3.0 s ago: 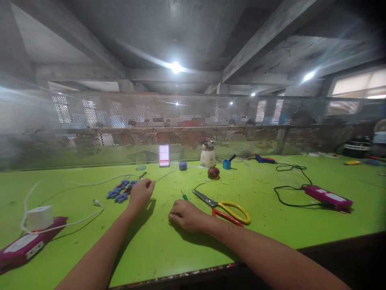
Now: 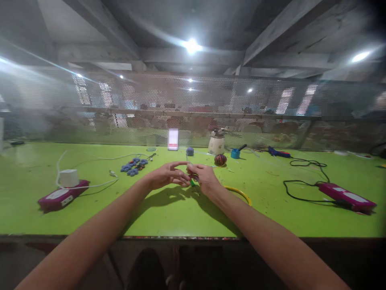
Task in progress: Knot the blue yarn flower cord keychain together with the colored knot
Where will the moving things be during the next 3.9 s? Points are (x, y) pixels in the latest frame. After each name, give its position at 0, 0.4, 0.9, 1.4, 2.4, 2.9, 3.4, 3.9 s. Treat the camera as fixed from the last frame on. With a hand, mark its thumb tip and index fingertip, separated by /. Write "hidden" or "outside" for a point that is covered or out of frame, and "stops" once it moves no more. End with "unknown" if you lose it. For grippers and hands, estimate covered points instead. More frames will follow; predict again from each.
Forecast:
blue yarn ball: (190, 151) (190, 151) (190, 151) (190, 151) (190, 151) (198, 144) (209, 149) (203, 146)
left hand: (185, 176)/(191, 164) (180, 165)/(186, 159) (181, 166)/(175, 175) (171, 166)/(171, 174) (173, 173)/(172, 180) (129, 144)/(127, 149) (149, 122)/(158, 130) (187, 154)/(185, 158)
right hand: (186, 164)/(189, 169) (182, 171)/(184, 178) (190, 171)/(190, 177) (188, 172)/(189, 177) (183, 147)/(183, 145) (197, 143)/(196, 143) (210, 140)/(209, 145) (206, 140)/(206, 144)

